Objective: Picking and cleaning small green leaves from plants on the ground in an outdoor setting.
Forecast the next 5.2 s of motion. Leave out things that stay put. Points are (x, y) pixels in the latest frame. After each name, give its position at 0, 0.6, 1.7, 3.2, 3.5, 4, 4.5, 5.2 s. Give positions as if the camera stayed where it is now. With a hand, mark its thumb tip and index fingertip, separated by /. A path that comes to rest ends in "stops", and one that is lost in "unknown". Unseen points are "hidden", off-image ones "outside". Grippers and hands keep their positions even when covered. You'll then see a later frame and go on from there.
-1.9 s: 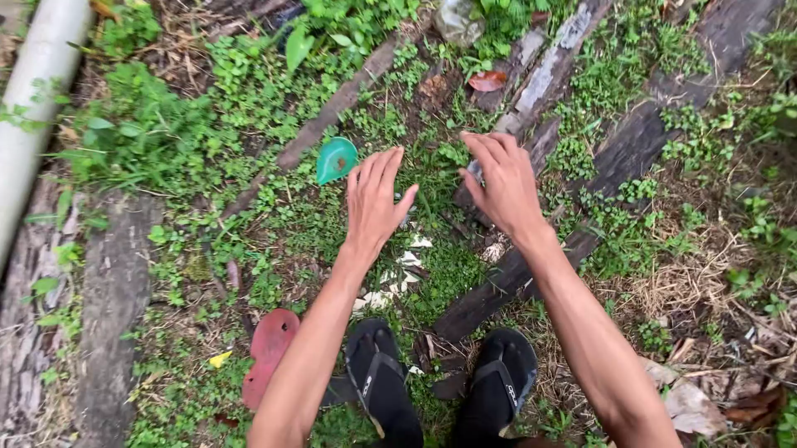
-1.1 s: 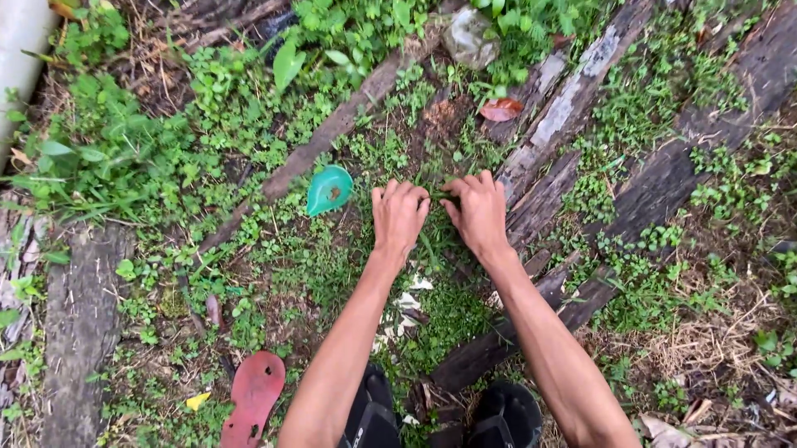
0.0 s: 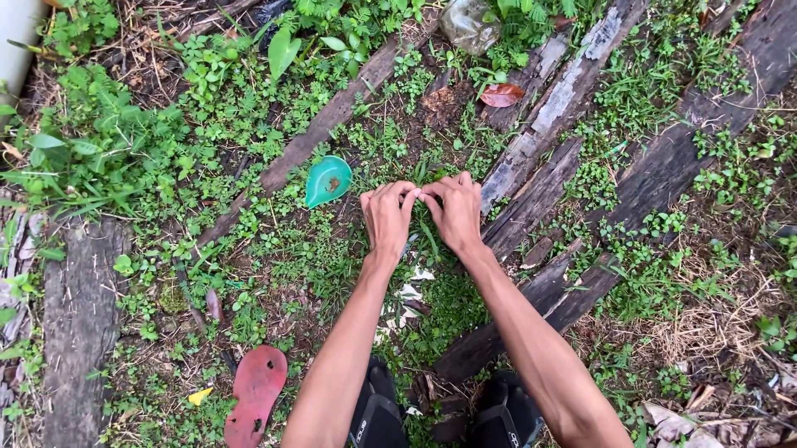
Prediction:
small green grass sprig: (418, 189) (439, 165) (544, 193) hidden hidden hidden hidden hidden
small green leaf: hidden hidden hidden (450, 168) (482, 155) (556, 197) (547, 199) hidden
left hand: (417, 191)/(414, 190) (437, 174)/(433, 173) (537, 198)/(529, 190) (443, 176)/(442, 171) (475, 162)/(474, 158) (552, 192)/(550, 191) (543, 199)/(537, 196) (452, 189)/(459, 177)
right hand: (421, 199)/(423, 191) (443, 179)/(445, 173) (554, 199)/(561, 193) (453, 179)/(455, 169) (482, 168)/(487, 164) (560, 199)/(562, 196) (552, 199)/(558, 196) (494, 194)/(494, 183)

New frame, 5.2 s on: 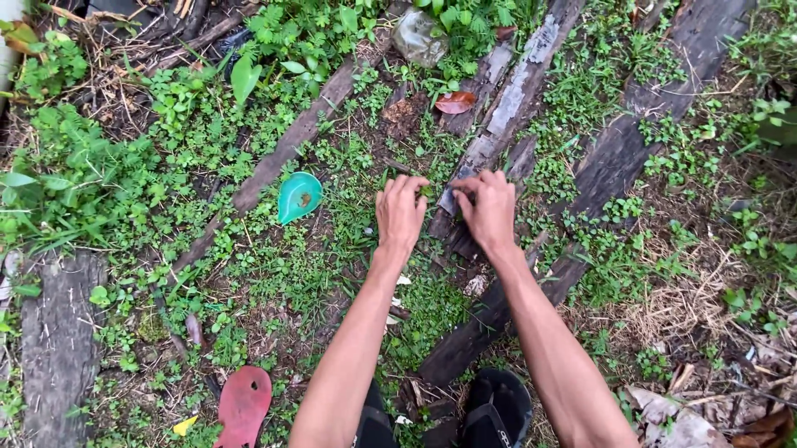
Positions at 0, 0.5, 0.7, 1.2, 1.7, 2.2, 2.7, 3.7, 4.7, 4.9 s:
small green leaf: (430, 190) (430, 190) (426, 188) (427, 191) (453, 178) (506, 194) (499, 185) hidden hidden hidden
left hand: (417, 195)/(422, 182) (421, 192)/(419, 176) (419, 191)/(420, 180) (421, 193)/(420, 185) (444, 184)/(443, 179) (502, 194)/(496, 197) (474, 190)/(469, 189) (373, 190)/(370, 185) (368, 192)/(368, 191) (376, 195)/(377, 195)
right hand: (457, 196)/(455, 185) (435, 192)/(436, 174) (433, 193)/(432, 179) (432, 193)/(432, 183) (457, 184)/(458, 176) (511, 201)/(514, 195) (506, 193)/(514, 187) (393, 190)/(394, 181) (378, 198)/(379, 189) (386, 202)/(388, 192)

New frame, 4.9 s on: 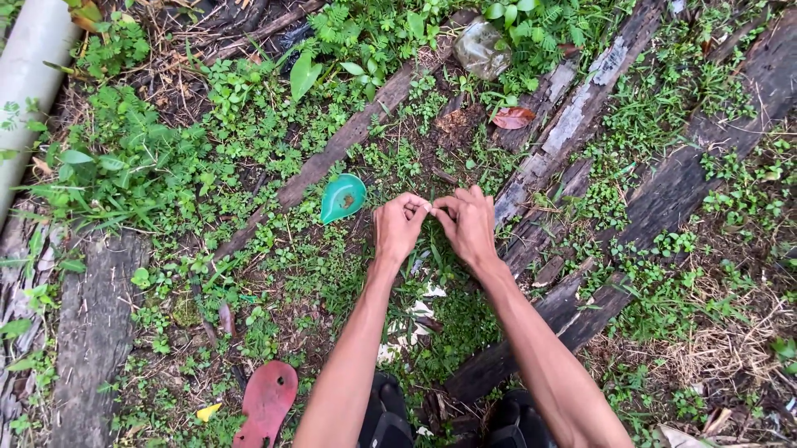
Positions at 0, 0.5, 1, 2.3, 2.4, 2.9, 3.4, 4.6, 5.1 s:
small green grass sprig: (431, 209) (536, 219) (543, 224) hidden hidden hidden hidden hidden hidden
small green leaf: hidden hidden hidden (487, 189) (487, 189) (487, 189) (500, 184) (554, 223) hidden
left hand: (423, 207)/(424, 206) (530, 209)/(527, 208) (538, 220)/(535, 217) (478, 199)/(475, 182) (482, 199)/(478, 181) (482, 193)/(479, 186) (497, 190)/(494, 184) (541, 229)/(543, 222) (516, 232)/(520, 221)
right hand: (433, 215)/(437, 205) (537, 224)/(542, 215) (547, 230)/(556, 227) (492, 203)/(502, 183) (491, 200)/(499, 182) (493, 193)/(495, 187) (505, 189)/(508, 183) (565, 228)/(567, 222) (567, 231)/(568, 221)

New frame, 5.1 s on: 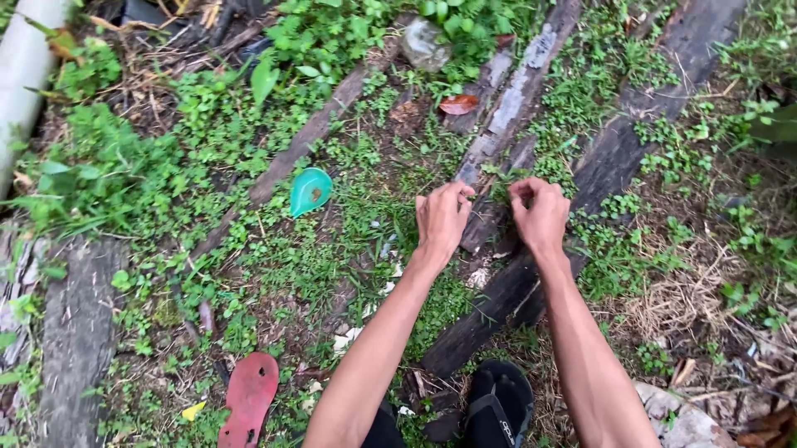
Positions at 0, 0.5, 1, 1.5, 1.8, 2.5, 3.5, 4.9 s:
small green grass sprig: hidden hidden (376, 202) (376, 203) (380, 201) (407, 190) (504, 185) hidden
left hand: (468, 203)/(469, 192) (390, 203)/(394, 196) (375, 212)/(369, 197) (376, 208)/(372, 201) (380, 207)/(376, 202) (405, 192)/(401, 189) (497, 192)/(496, 187) (411, 210)/(409, 202)
right hand: (515, 199)/(515, 189) (457, 196)/(449, 187) (382, 212)/(380, 193) (382, 207)/(381, 199) (386, 205)/(386, 200) (415, 193)/(415, 185) (509, 192)/(512, 186) (424, 209)/(421, 194)

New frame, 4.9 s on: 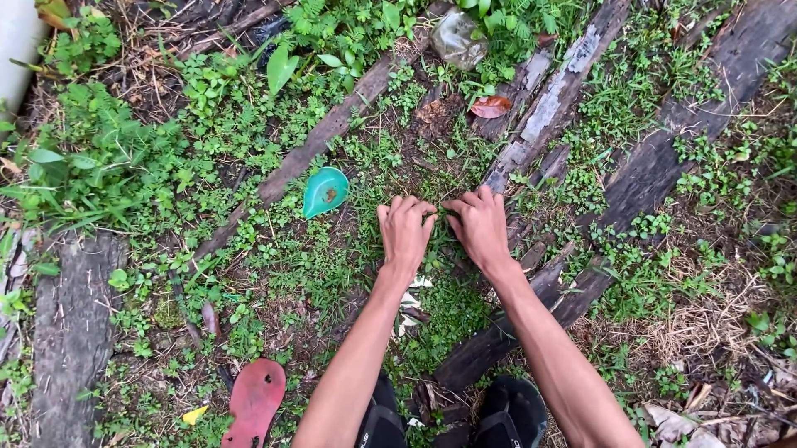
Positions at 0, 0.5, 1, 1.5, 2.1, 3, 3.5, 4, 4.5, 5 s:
small green grass sprig: (441, 210) (440, 213) (440, 215) (451, 218) (542, 191) (532, 206) hidden hidden hidden hidden
left hand: (434, 219)/(432, 211) (435, 218)/(432, 211) (435, 220)/(434, 211) (443, 219)/(443, 211) (532, 196)/(530, 192) (524, 212)/(521, 204) (522, 215)/(519, 205) (402, 227)/(399, 214) (412, 226)/(408, 216) (416, 229)/(412, 220)
right hand: (449, 219)/(446, 203) (445, 218)/(444, 213) (447, 220)/(445, 216) (458, 223)/(457, 215) (542, 198)/(548, 190) (536, 211)/(541, 204) (542, 207)/(549, 202) (431, 227)/(426, 215) (421, 223)/(420, 213) (425, 226)/(428, 221)

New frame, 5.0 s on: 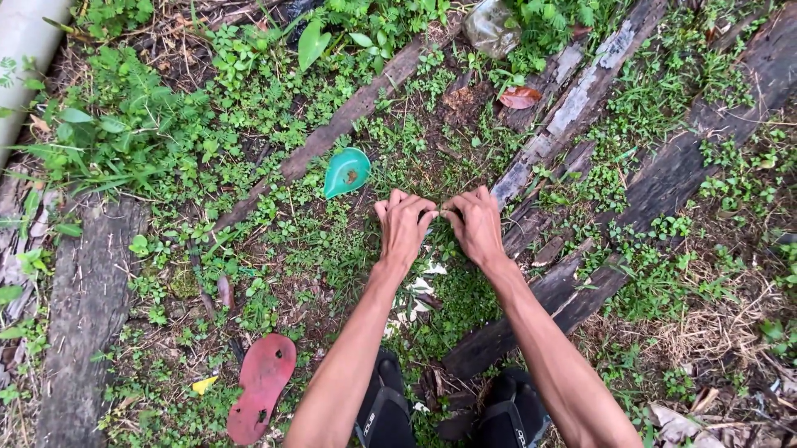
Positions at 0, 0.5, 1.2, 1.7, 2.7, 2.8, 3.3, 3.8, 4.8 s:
small green grass sprig: (440, 210) (519, 193) (540, 211) (554, 205) hidden hidden hidden hidden hidden
small green leaf: hidden hidden hidden hidden (401, 200) (401, 200) (400, 199) (412, 200) (568, 199)
left hand: (437, 216)/(434, 207) (516, 194)/(508, 190) (537, 211)/(534, 208) (547, 220)/(540, 208) (400, 212)/(390, 197) (400, 209)/(391, 196) (397, 206)/(392, 197) (408, 206)/(403, 197) (561, 204)/(558, 200)
right hand: (446, 214)/(449, 209) (525, 193)/(532, 186) (546, 212)/(554, 210) (560, 213)/(568, 209) (408, 208)/(405, 189) (407, 207)/(404, 190) (408, 203)/(407, 195) (421, 203)/(419, 193) (575, 203)/(578, 197)

